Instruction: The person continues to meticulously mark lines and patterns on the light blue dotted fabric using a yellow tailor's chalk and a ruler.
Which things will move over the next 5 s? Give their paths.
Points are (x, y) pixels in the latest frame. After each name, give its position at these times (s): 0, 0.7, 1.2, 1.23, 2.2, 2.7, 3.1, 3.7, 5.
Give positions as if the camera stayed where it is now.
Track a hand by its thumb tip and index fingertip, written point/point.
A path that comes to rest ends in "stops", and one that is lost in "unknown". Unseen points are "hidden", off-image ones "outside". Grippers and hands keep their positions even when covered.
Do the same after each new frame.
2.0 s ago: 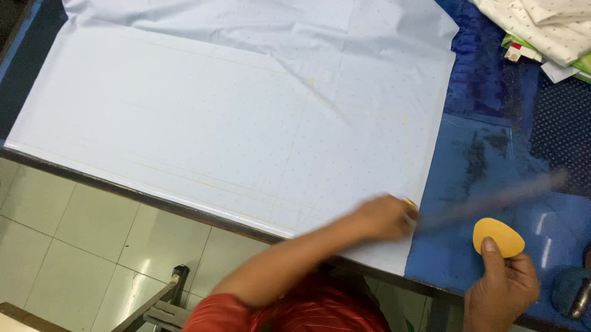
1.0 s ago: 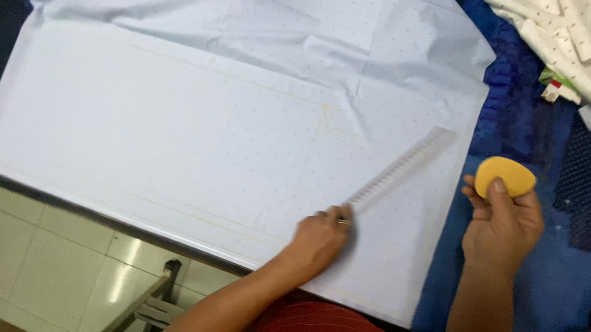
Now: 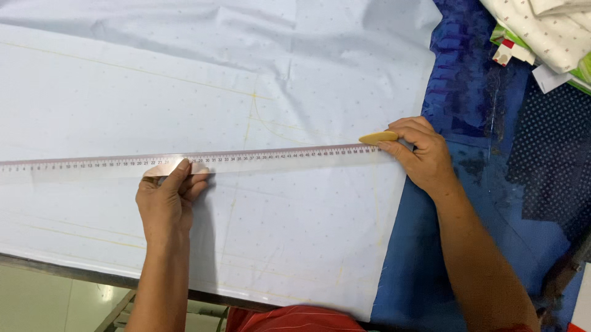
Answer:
clear plastic ruler: (180, 166) (172, 160) (164, 150) (164, 148) (156, 115) (168, 96) (182, 85) (204, 61) (138, 197)
yellow tailor's chalk: (379, 137) (380, 140) (352, 142) (349, 142) (310, 138) (292, 133) (279, 128) (271, 121) (457, 187)
left hand: (187, 163)/(173, 172) (179, 158)/(162, 164) (179, 152)/(162, 157) (180, 151)/(163, 156) (173, 118)/(161, 121) (173, 96)/(160, 99) (178, 79)/(166, 83) (201, 52)/(178, 47) (131, 234)/(134, 212)
right hand: (384, 142)/(384, 141) (382, 145)/(382, 142) (354, 147)/(355, 142) (351, 147)/(352, 142) (311, 144)/(311, 139) (293, 141)/(293, 135) (281, 137)/(282, 132) (272, 129)/(276, 132) (453, 196)/(457, 183)

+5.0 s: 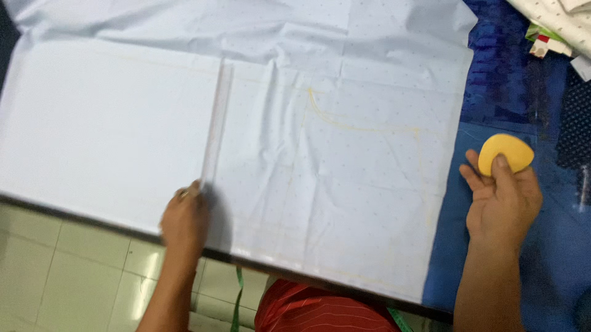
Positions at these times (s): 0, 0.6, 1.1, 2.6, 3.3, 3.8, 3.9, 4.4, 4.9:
clear plastic ruler: (209, 175) (471, 270) (270, 171) (287, 174) stops
yellow tailor's chalk: (505, 155) outside (506, 280) (340, 207) (334, 205) stops
left hand: (201, 206)/(204, 188) (457, 287)/(460, 280) (268, 181)/(274, 163) (292, 184)/(309, 173) stops
right hand: (502, 163)/(504, 153) (585, 266)/(586, 252) (500, 284)/(501, 274) (337, 209)/(335, 218) (330, 206)/(329, 217) stops

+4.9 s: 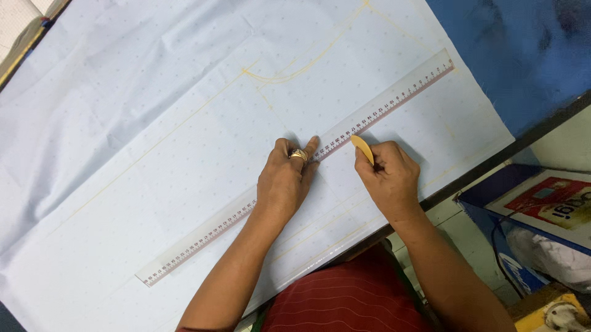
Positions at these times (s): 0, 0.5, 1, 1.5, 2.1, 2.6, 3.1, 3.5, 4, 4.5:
clear plastic ruler: (301, 164) (301, 164) (300, 164) (269, 139) (267, 136) (275, 136) (223, 105) (334, 150) (343, 161) (345, 163)
yellow tailor's chalk: (363, 148) (362, 150) (361, 152) (387, 172) (369, 161) (336, 111) (417, 164) (420, 226) (434, 237) (344, 105)
left hand: (311, 169)/(315, 144) (312, 169)/(315, 145) (311, 169)/(315, 144) (286, 147)/(286, 121) (286, 136)/(288, 112) (286, 134)/(289, 110) (225, 79)/(216, 62) (334, 163)/(308, 141) (355, 175)/(329, 132) (355, 176)/(331, 132)
right hand: (361, 152)/(370, 162) (361, 154)/(369, 164) (365, 157)/(370, 169) (384, 178)/(393, 187) (366, 165)/(377, 174) (334, 114)/(344, 126) (403, 172)/(410, 180) (418, 236)/(421, 227) (434, 243)/(433, 243) (342, 114)/(356, 125)

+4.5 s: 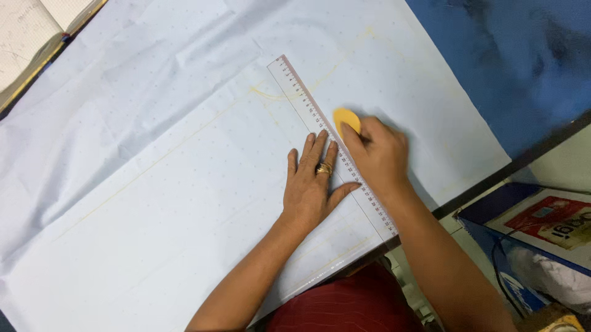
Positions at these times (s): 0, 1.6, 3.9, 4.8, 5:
clear plastic ruler: (347, 177) (253, 218) stops
yellow tailor's chalk: (347, 123) (456, 255) (301, 194) stops
green measuring tape: hidden hidden (139, 268) (145, 310) (168, 318)
left hand: (357, 191)/(335, 147) (244, 226)/(213, 199) outside (179, 299)/(179, 282) (261, 300)/(267, 262)
right hand: (346, 131)/(359, 142) (461, 258)/(457, 254) (369, 243)/(370, 237) (290, 284)/(299, 285) (277, 277)/(282, 277)

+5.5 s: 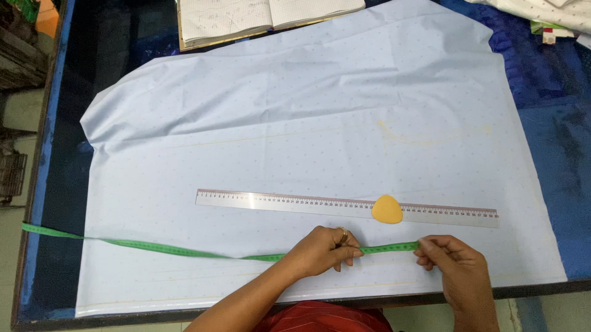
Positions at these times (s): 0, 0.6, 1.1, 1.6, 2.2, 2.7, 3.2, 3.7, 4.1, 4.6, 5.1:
green measuring tape: (249, 257) (286, 258) (348, 259) (362, 253) (343, 254) (269, 261) (244, 263) (230, 264) (186, 272) (191, 269) (223, 263)
left hand: (359, 257)/(355, 259) (359, 257)/(355, 260) (365, 266)/(361, 263) (378, 255)/(374, 256) (374, 257)/(370, 253) (274, 264)/(271, 262) (276, 263)/(269, 263) (262, 264)/(260, 266) (184, 271)/(176, 272) (178, 273)/(183, 276) (182, 293)/(189, 273)
right hand: (424, 248)/(421, 247) (477, 240)/(472, 245) (512, 270)/(510, 263) (533, 249)/(546, 246) (518, 246)/(543, 250) (501, 240)/(493, 248) unknown

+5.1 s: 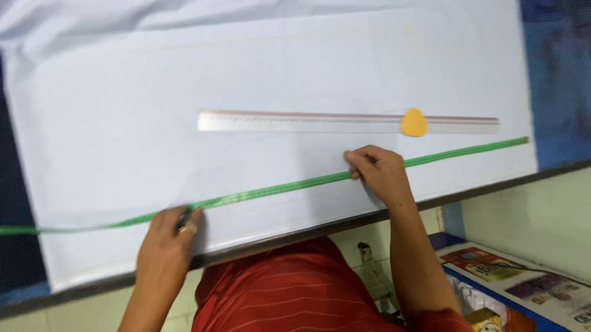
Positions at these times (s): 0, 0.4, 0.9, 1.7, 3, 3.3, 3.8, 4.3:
yellow tailor's chalk: (414, 123) (414, 123) (414, 123) (414, 123) (209, 217) (207, 218) (201, 218) (197, 219)
green measuring tape: (235, 197) (255, 191) (293, 182) (267, 191) (205, 203) (195, 203) stops
left hand: (194, 237)/(198, 214) (176, 244)/(194, 210) (178, 228)/(185, 210) (174, 238)/(199, 211) (197, 230)/(201, 219) (184, 228)/(193, 222) stops
right hand: (349, 158)/(348, 168) (411, 124)/(433, 116) (489, 134)/(499, 133) (478, 127)/(487, 127) (230, 219)/(241, 222) (222, 222)/(231, 227) (216, 221)/(223, 227) (213, 222)/(217, 225)

